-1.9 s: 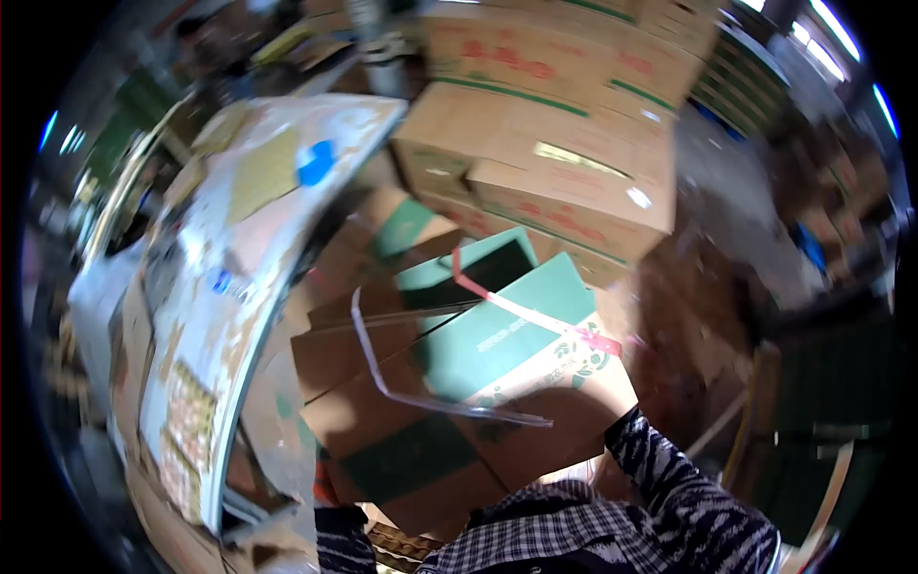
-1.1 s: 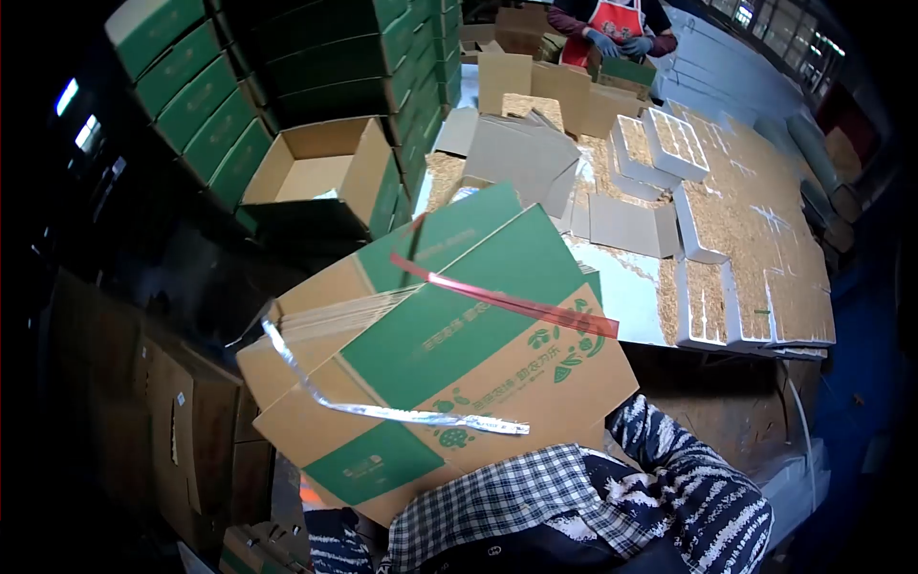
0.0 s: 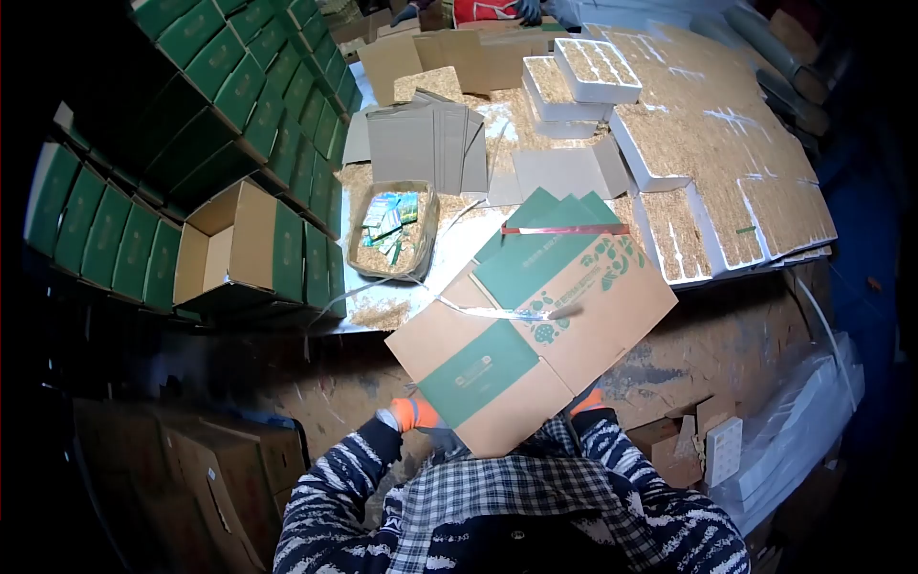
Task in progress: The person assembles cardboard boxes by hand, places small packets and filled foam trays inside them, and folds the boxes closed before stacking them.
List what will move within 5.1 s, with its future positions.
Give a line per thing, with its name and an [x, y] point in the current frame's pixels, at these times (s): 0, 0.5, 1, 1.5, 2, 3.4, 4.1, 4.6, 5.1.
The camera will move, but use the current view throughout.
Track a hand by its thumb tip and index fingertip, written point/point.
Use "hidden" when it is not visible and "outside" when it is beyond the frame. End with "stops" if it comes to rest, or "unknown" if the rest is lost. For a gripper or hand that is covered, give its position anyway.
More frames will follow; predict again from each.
bundle of flattened green and brown boxes: [528, 319] [480, 356] [486, 321] [543, 254] [531, 254] [500, 309] [523, 251] [505, 208] [449, 162]
green and brown cardboard box: [531, 330] [532, 286] [494, 279] [528, 288] [510, 286] [470, 324] [509, 280] [495, 280] [502, 255]
left hand: [459, 418]/[466, 418] [402, 309]/[424, 297] [466, 325]/[468, 301] [515, 349]/[475, 319] [441, 322]/[418, 318] [478, 411]/[483, 404] [551, 336]/[547, 327] [436, 378]/[443, 369] [473, 210]/[474, 160]

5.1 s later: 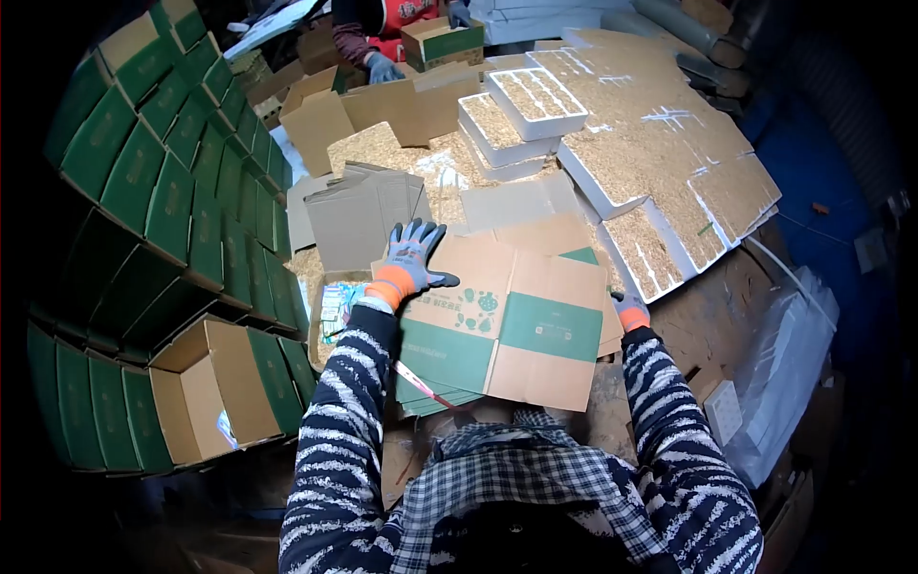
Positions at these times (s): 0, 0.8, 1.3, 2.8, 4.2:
green and brown cardboard box: [495, 323] [509, 268] [494, 258] [482, 242] [464, 257]
filled white foam tray: [536, 100] [536, 100] [536, 100] [537, 101] [456, 261]
left hand: [455, 285]/[442, 227] [435, 277]/[398, 244] [376, 201]/[369, 189] [409, 251]/[407, 227] [374, 289]/[354, 239]
right hand: [614, 296]/[614, 296] [562, 231]/[567, 178] [622, 276]/[617, 274] [539, 143]/[532, 120] [534, 247]/[537, 240]

